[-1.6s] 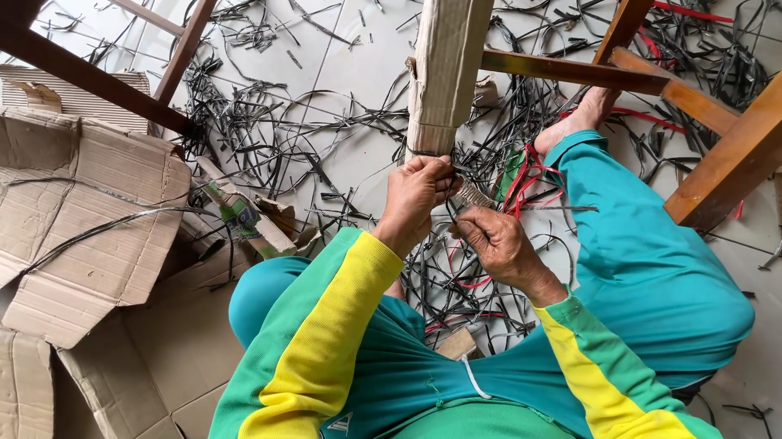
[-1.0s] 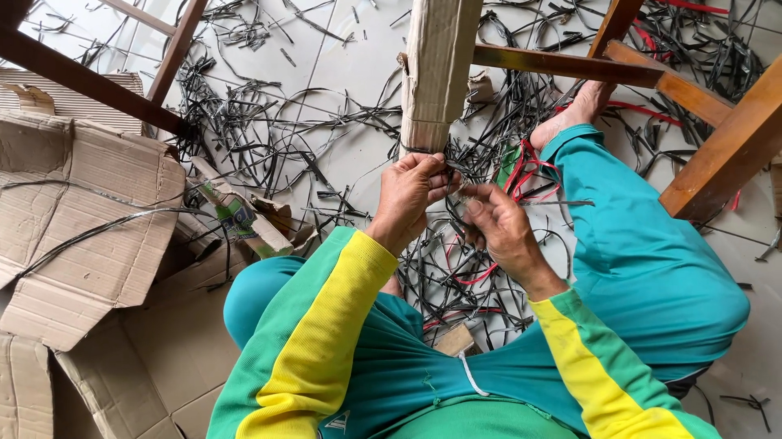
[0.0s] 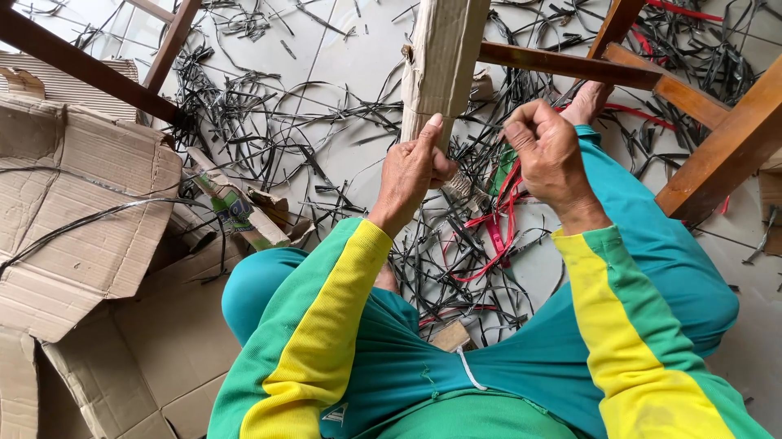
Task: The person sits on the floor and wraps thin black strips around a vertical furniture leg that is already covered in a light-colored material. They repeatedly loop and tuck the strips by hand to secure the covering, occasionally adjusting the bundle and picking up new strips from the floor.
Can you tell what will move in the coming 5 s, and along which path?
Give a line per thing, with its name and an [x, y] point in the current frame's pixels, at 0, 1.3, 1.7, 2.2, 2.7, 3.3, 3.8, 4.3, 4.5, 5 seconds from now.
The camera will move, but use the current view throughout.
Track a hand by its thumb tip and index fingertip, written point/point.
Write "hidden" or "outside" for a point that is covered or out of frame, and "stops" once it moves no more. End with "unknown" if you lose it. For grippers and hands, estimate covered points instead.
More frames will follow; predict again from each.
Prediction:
thin black plastic strip: [470, 140] [478, 124] [470, 122] [468, 130] [469, 126] [470, 128] [470, 123] [466, 124] [467, 124] [474, 126]
left hand: [441, 118]/[450, 167] [471, 127]/[469, 128] [465, 126]/[463, 124] [468, 128]/[470, 136] [463, 124]/[468, 128] [466, 137]/[464, 133] [469, 133]/[465, 134] [461, 122]/[469, 128] [461, 122]/[471, 127] [469, 132]/[471, 127]
right hand: [509, 124]/[508, 129] [491, 108]/[488, 126] [481, 127]/[475, 143] [455, 144]/[464, 146] [476, 126]/[472, 134] [477, 116]/[476, 121] [481, 120]/[482, 113] [470, 130]/[471, 122] [474, 128]/[473, 122] [485, 126]/[478, 121]

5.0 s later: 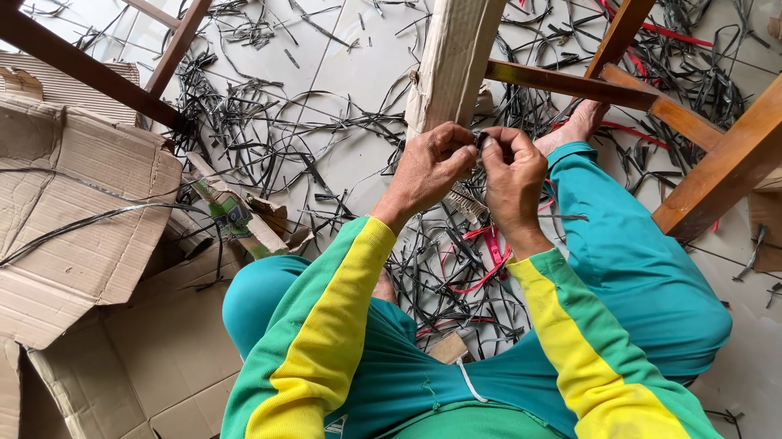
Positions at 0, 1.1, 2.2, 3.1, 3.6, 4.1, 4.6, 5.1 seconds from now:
thin black plastic strip: [479, 141] [464, 164] [429, 164] [423, 170] [441, 172] [434, 170] [451, 148] [453, 141]
left hand: [474, 147]/[477, 142] [476, 134]/[471, 137] [419, 127]/[414, 143] [403, 149]/[407, 152] [420, 161]/[426, 169] [429, 163]/[432, 161] [453, 176]/[460, 167] [359, 162]/[369, 170]
right hand: [489, 141]/[482, 137] [460, 174]/[457, 175] [441, 137]/[433, 138] [444, 185]/[441, 186] [443, 189]/[470, 161] [444, 171]/[438, 168] [453, 167]/[445, 158] [451, 155]/[440, 166]

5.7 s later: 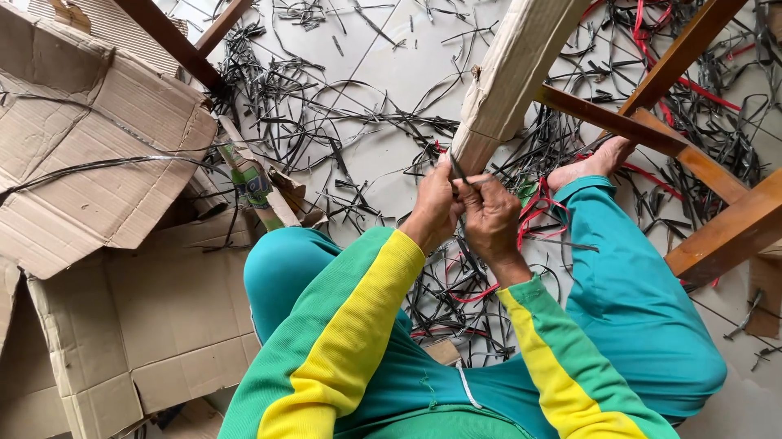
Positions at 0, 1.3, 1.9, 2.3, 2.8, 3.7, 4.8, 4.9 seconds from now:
thin black plastic strip: [459, 174] [502, 155] [504, 150] [499, 161] [493, 163] [461, 151] [472, 158] [481, 168]
left hand: [448, 160]/[455, 165] [492, 167]/[499, 167] [492, 164]/[498, 164] [488, 156]/[501, 151] [485, 158]/[493, 157] [434, 109]/[455, 128] [458, 116]/[462, 141] [457, 115]/[463, 138]
right hand: [464, 180]/[461, 185] [507, 151]/[510, 150] [516, 159]/[520, 153] [511, 162]/[502, 176] [504, 160]/[503, 166] [510, 126]/[502, 163] [445, 156]/[432, 188] [555, 156]/[539, 184]

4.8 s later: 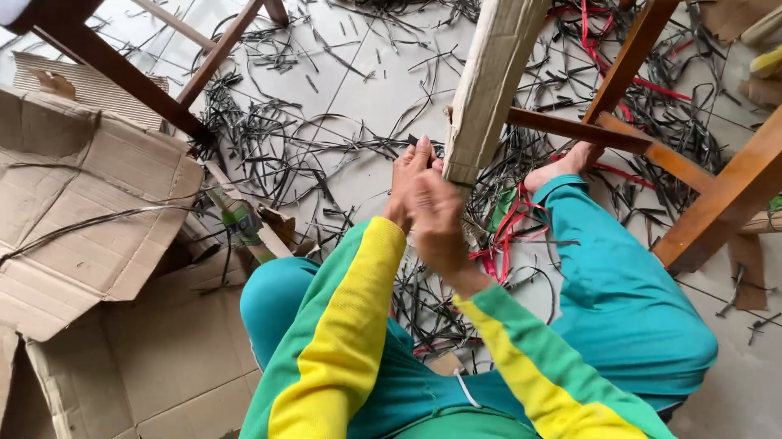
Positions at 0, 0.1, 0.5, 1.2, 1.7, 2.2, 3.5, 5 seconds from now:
thin black plastic strip: [442, 173] [452, 181] [465, 182] [446, 156] [443, 168] [440, 169] [441, 179] [436, 179]
left hand: [426, 136]/[434, 158] [426, 135]/[434, 156] [453, 159]/[451, 166] [458, 166]/[460, 184] [457, 170]/[441, 158] [440, 155]/[433, 152] [438, 190]/[439, 177] [421, 163]/[424, 166]
right hand: [413, 175]/[406, 205] [513, 163]/[502, 190] [516, 186]/[509, 219] [464, 172]/[458, 159] [454, 190]/[455, 175] [448, 178]/[449, 174] [445, 176]/[446, 181] [455, 166]/[442, 187]

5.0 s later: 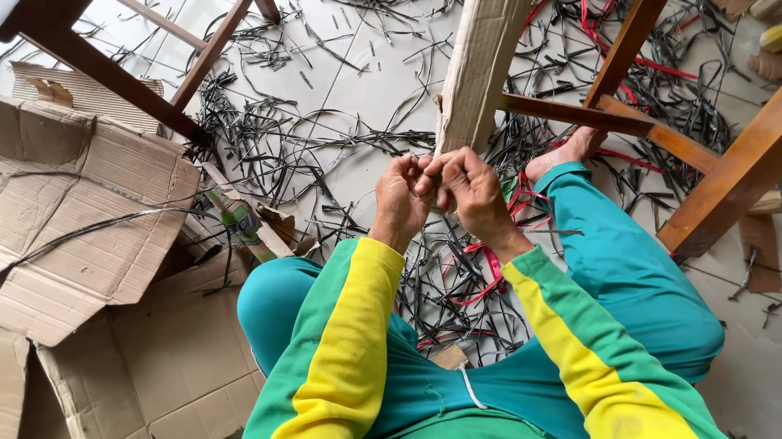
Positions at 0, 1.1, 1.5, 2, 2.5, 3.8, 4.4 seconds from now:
wooden chair with a cardboard-wrapped leg: [574, 115] [600, 104] [592, 110] [581, 114] [582, 104] [581, 82] [589, 83]
thin black plastic strip: [429, 173] [434, 141] [433, 131] [445, 130] stops
left hand: [414, 157]/[417, 160] [407, 121]/[421, 139] [405, 118]/[409, 127] [509, 279]/[499, 262] [531, 364]/[520, 344] [453, 332]/[443, 315] [490, 295]/[488, 271]
right hand: [445, 159]/[433, 181] [769, 162]/[722, 184] [760, 169]/[723, 171] [759, 170]/[721, 174] [760, 164]/[724, 154] [771, 161]/[750, 185] [488, 162]/[494, 172]

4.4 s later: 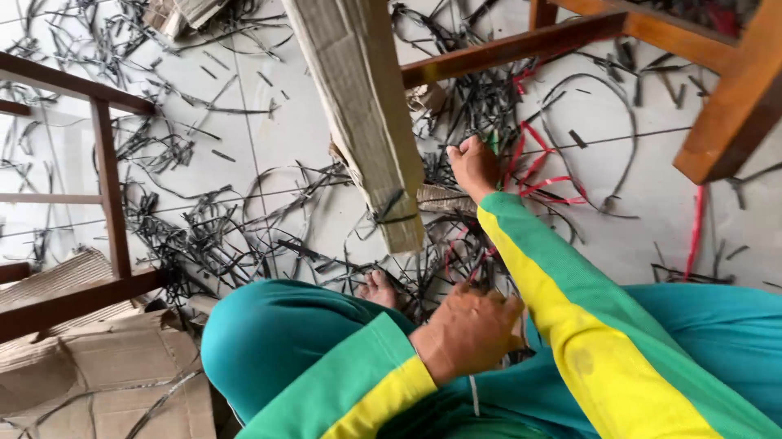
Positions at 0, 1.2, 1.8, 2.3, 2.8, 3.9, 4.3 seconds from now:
thin black plastic strip: hidden hidden [523, 222] [494, 204] outside outside outside
left hand: [529, 350]/[513, 312] [516, 276]/[501, 262] [531, 192]/[531, 195] [481, 181]/[477, 199] [395, 39]/outside outside outside
right hand: [451, 147]/[462, 153] [459, 143]/[464, 155] [517, 248]/[519, 248] [526, 210]/[521, 233] [479, 29]/[483, 30] outside outside

